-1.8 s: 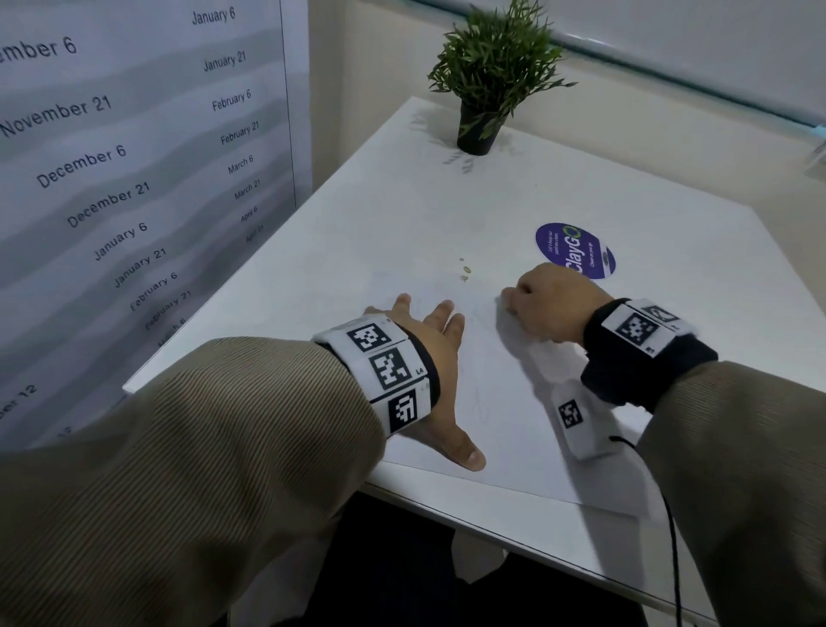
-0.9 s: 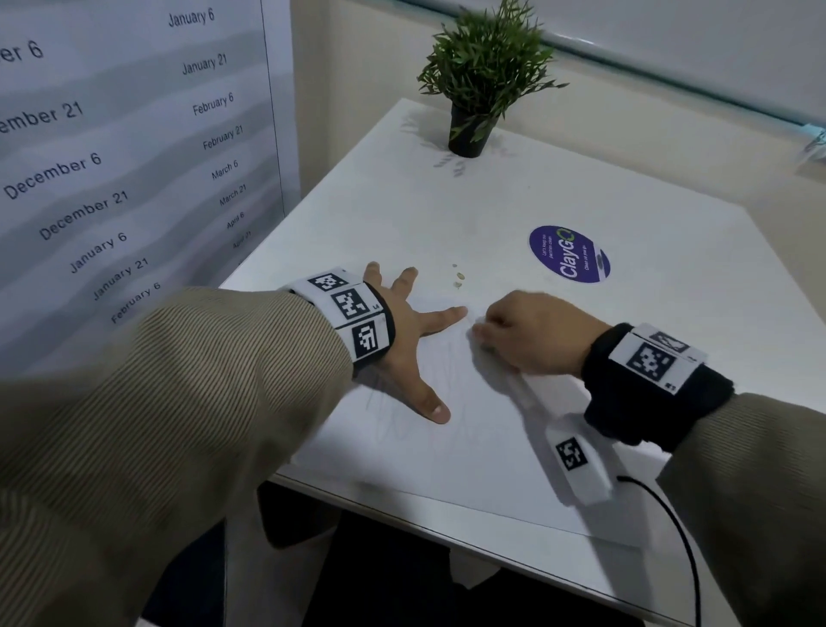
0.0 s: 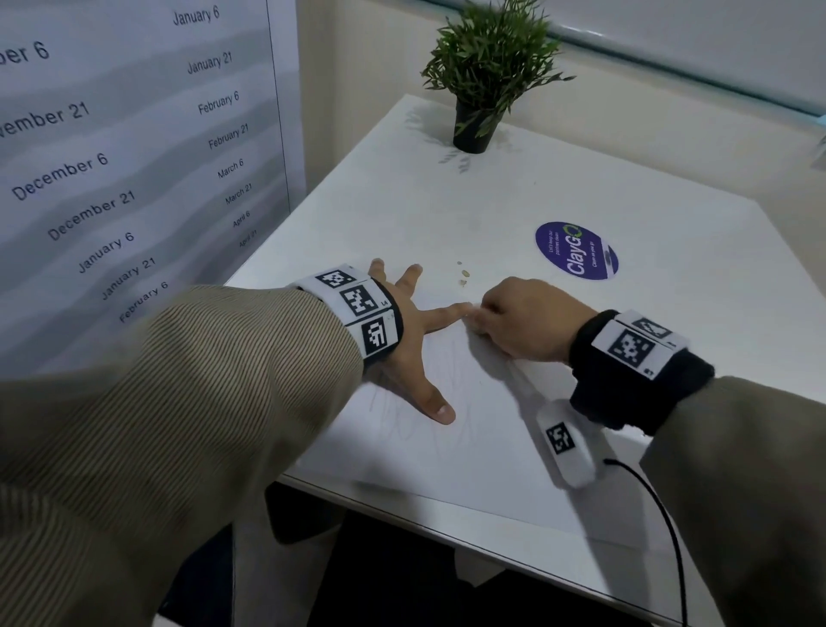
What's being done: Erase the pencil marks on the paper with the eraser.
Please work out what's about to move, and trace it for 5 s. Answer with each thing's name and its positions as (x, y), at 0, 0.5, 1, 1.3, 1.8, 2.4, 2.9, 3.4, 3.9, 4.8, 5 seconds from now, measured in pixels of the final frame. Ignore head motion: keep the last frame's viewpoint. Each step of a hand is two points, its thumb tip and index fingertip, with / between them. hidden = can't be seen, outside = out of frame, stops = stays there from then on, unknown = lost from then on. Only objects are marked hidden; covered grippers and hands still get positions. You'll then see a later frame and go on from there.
small white eraser: hidden hidden hidden hidden hidden hidden hidden (459, 425) (460, 412) (486, 328) (517, 315)
left hand: (455, 419)/(470, 297) (456, 419)/(468, 294) (455, 421)/(468, 295) (460, 422)/(470, 296) (457, 425)/(470, 297) (460, 425)/(469, 294) (462, 425)/(469, 295) (404, 465)/(416, 308) (401, 474)/(417, 311) stops
right hand: (470, 313)/(499, 343) (463, 309)/(492, 339) (464, 347)/(496, 380) (467, 376)/(497, 412) (460, 400)/(491, 437) (470, 417)/(505, 455) (490, 429)/(527, 468) (455, 405)/(468, 449) (457, 391)/(464, 417) (485, 316)/(490, 338) (519, 306)/(526, 325)

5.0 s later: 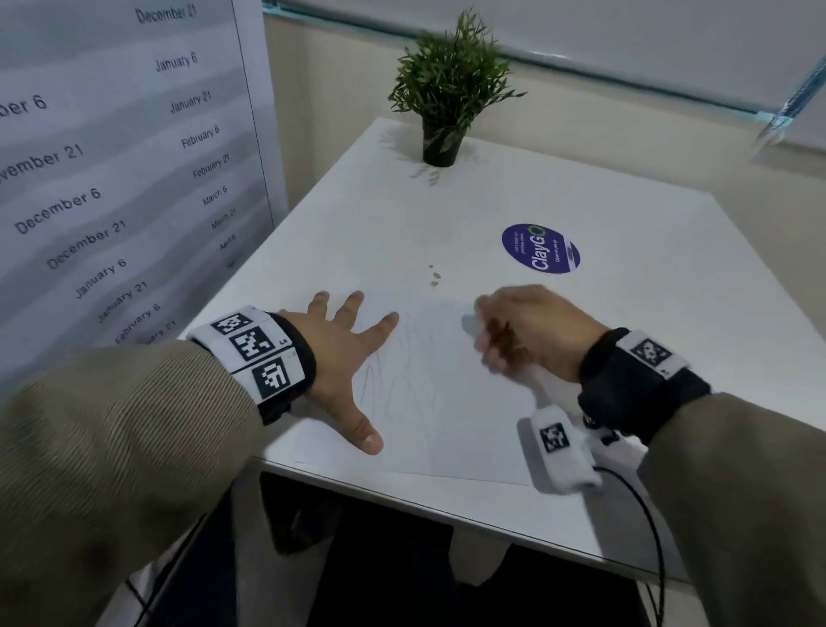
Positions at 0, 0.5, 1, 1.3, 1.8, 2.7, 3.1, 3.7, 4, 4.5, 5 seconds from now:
small white eraser: (481, 308) (458, 330) (451, 344) (464, 323) (502, 297) (431, 356) (441, 338) (440, 354) (431, 378) (442, 370) (447, 383)
right hand: (483, 299)/(489, 316) (459, 334)/(486, 351) (449, 346)/(479, 365) (460, 317)/(471, 342) (498, 291)/(503, 313) (434, 347)/(458, 378) (440, 335)/(459, 362) (434, 350)/(465, 378) (431, 373)/(464, 398) (436, 366)/(470, 395) (441, 380)/(478, 408)

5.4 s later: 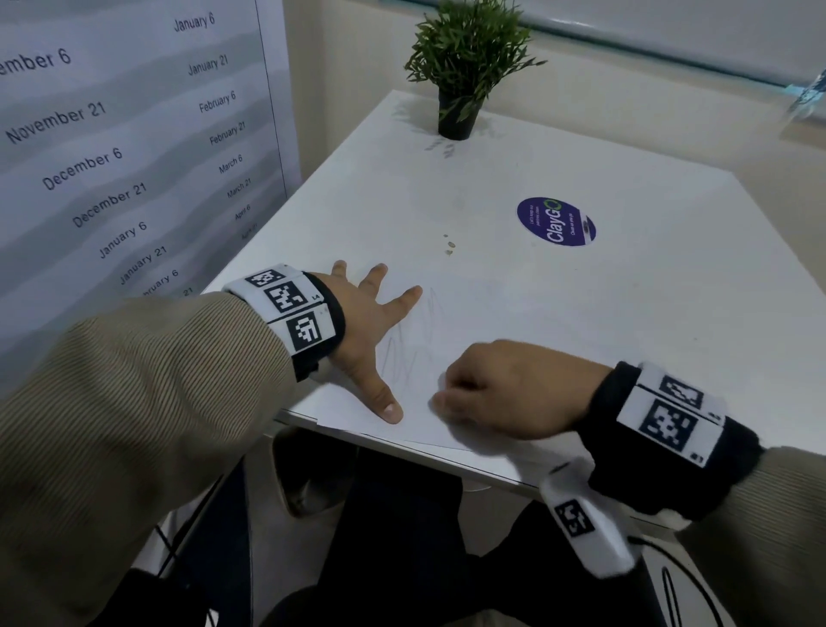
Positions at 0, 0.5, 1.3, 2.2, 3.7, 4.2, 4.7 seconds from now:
small white eraser: (441, 388) (449, 385) (449, 406) hidden (622, 232) (520, 234) (438, 312)
white paper sheet with pencil marks: (471, 365) (471, 365) (471, 365) (471, 365) (471, 365) (495, 375) (491, 378)
left hand: (404, 423)/(416, 282) (405, 423)/(416, 283) (406, 423)/(417, 283) (403, 421)/(416, 281) (381, 402)/(420, 282) (385, 414)/(411, 277) (385, 415)/(416, 278)
right hand: (437, 383)/(478, 407) (445, 385)/(484, 414) (442, 409)/(485, 438) (436, 363)/(473, 389) (624, 231)/(618, 240) (518, 236)/(518, 245) (443, 317)/(478, 346)

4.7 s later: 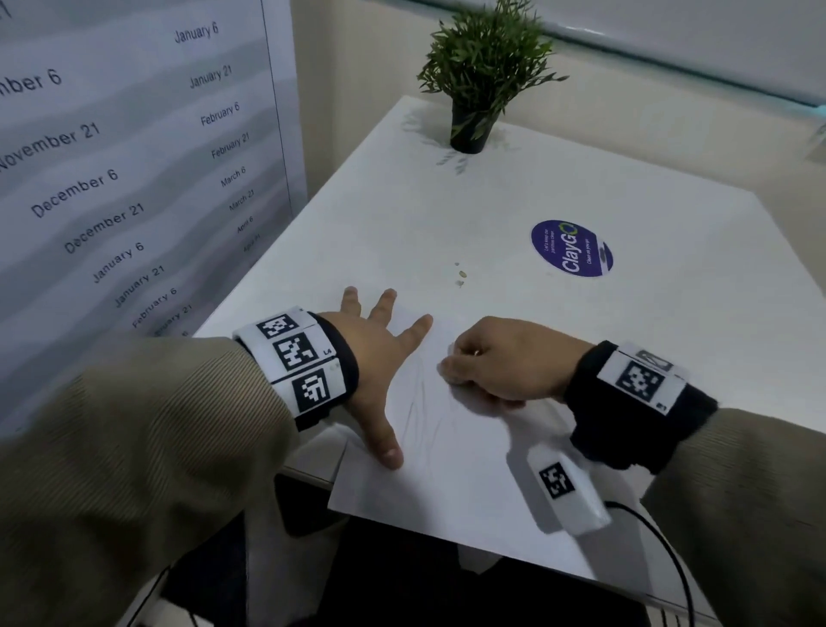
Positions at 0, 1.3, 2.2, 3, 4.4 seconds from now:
small white eraser: (449, 356) (451, 352) (453, 376) (490, 342) (444, 413)
left hand: (391, 470)/(426, 313) (392, 471)/(425, 314) (395, 469)/(427, 311) (436, 473)/(470, 340) (432, 486)/(461, 329)
right hand: (454, 361)/(491, 394) (451, 353)/(483, 378) (452, 374)/(491, 398) (487, 340)/(513, 370) (441, 419)/(479, 441)

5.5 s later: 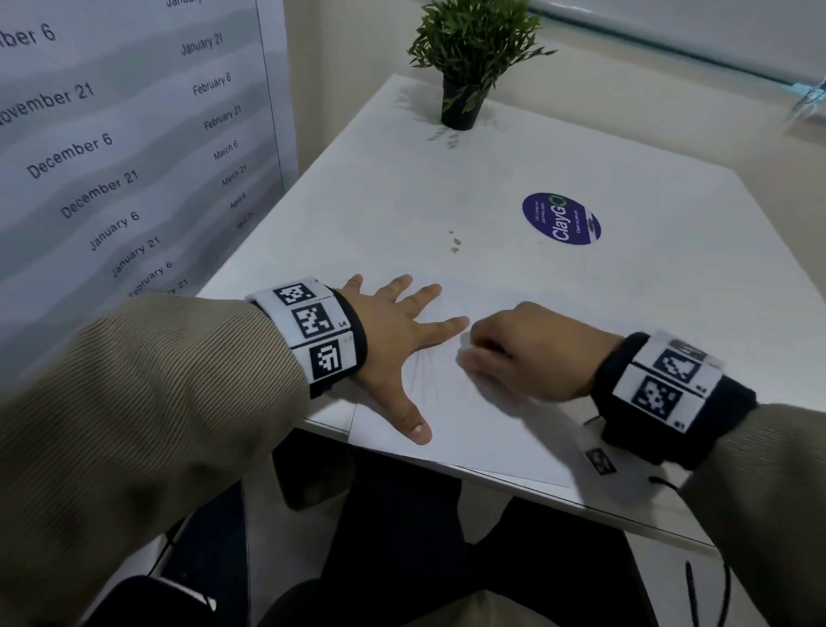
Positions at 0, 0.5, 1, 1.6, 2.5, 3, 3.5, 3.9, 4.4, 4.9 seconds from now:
small white eraser: (466, 343) (441, 374) (440, 378) (459, 347) (459, 353) (469, 335) (452, 371) (462, 333) (445, 343) (420, 364)
white paper sheet with pencil marks: (506, 384) (506, 384) (506, 384) (495, 343) stops
left hand: (425, 440)/(463, 312) (423, 442)/(464, 314) (418, 448)/(464, 312) (422, 435)/(451, 296) (434, 428)/(433, 288) (435, 429)/(447, 292) stops
right hand: (456, 352)/(490, 373) (436, 381)/(475, 400) (435, 389)/(474, 409) (450, 350)/(485, 379) (450, 366)/(489, 391) (457, 343)/(493, 368) (445, 377)/(486, 399) (453, 338)/(489, 365) (440, 348)/(475, 376) (419, 364)/(454, 393)

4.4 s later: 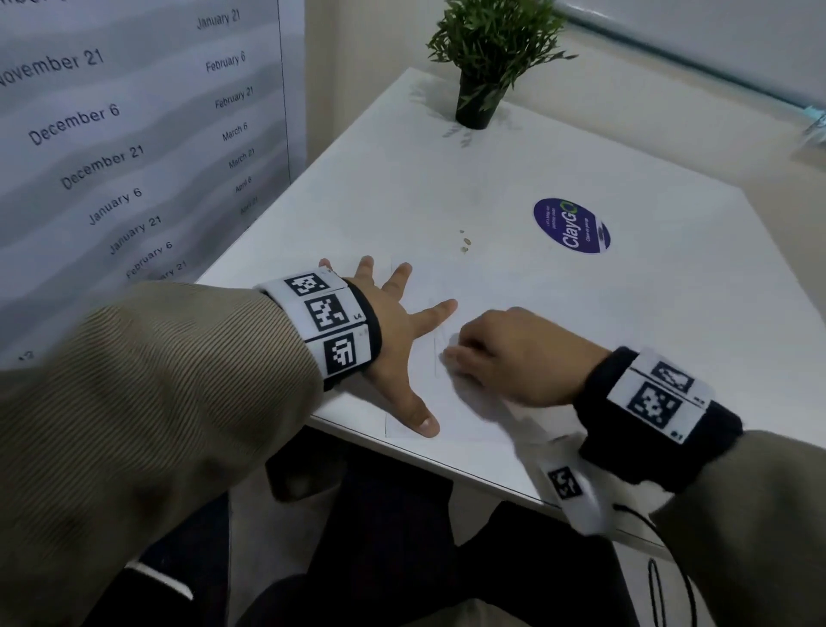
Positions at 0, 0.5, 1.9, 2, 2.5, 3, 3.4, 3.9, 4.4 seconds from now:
small white eraser: (453, 344) (426, 363) hidden hidden hidden hidden hidden hidden hidden
left hand: (441, 432)/(456, 293) (440, 431)/(457, 291) (435, 428)/(453, 287) (435, 427)/(451, 282) (434, 427)/(436, 274) (434, 370)/(426, 270) (434, 363)/(427, 256) stops
right hand: (447, 348)/(482, 379) (425, 363)/(459, 395) (435, 335)/(463, 356) (454, 305)/(487, 331) (438, 310)/(471, 340) (452, 299)/(482, 330) (428, 315)/(457, 343) (423, 300)/(454, 326) (430, 280)/(459, 306)

